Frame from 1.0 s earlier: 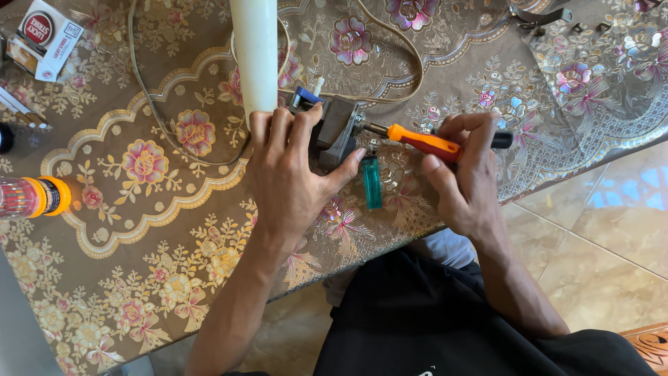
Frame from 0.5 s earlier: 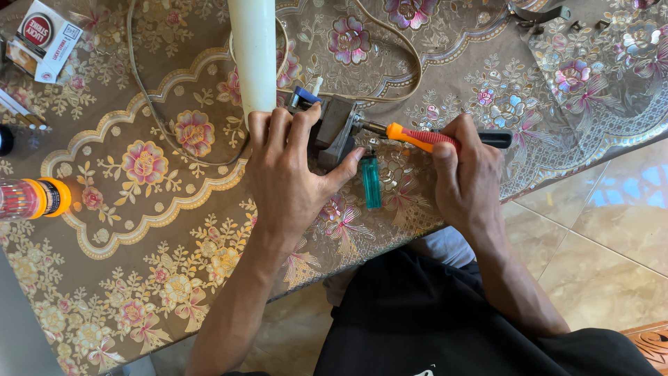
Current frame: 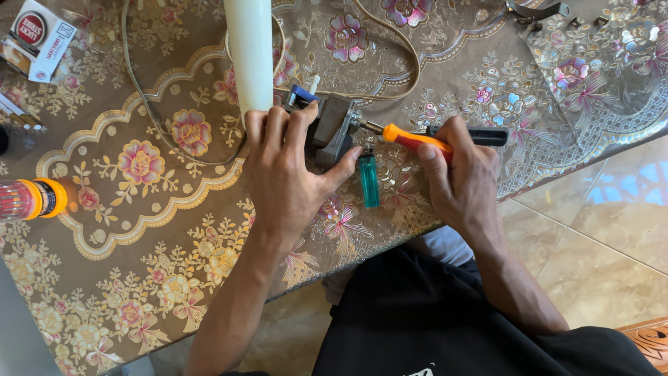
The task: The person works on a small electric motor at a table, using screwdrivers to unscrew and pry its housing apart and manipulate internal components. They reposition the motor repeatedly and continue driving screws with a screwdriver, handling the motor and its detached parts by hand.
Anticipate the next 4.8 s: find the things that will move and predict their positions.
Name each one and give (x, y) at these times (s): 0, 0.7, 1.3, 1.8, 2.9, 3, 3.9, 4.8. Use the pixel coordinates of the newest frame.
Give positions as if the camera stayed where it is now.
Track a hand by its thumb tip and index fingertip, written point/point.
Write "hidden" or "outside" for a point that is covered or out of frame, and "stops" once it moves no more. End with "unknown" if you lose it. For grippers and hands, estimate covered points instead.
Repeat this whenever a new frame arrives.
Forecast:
right hand: (423, 142)/(439, 146) (426, 140)/(433, 145) (433, 138)/(443, 135) (428, 138)/(441, 136) (418, 145)/(439, 136) (424, 141)/(435, 138) (423, 146)/(445, 128) (420, 140)/(437, 139)

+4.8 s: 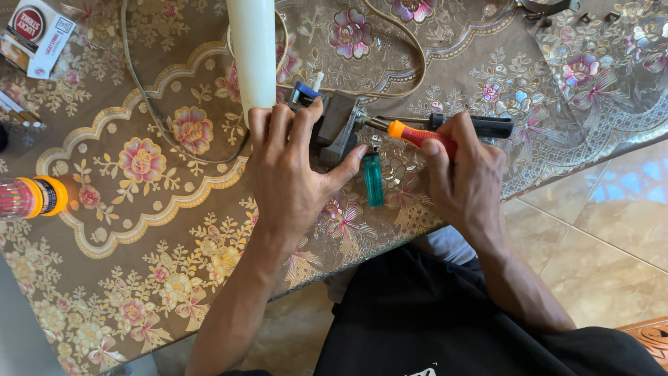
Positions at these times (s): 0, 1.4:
orange and red screwdriver: (412, 135) (401, 143)
right hand: (425, 137)/(442, 135) (397, 149)/(406, 145)

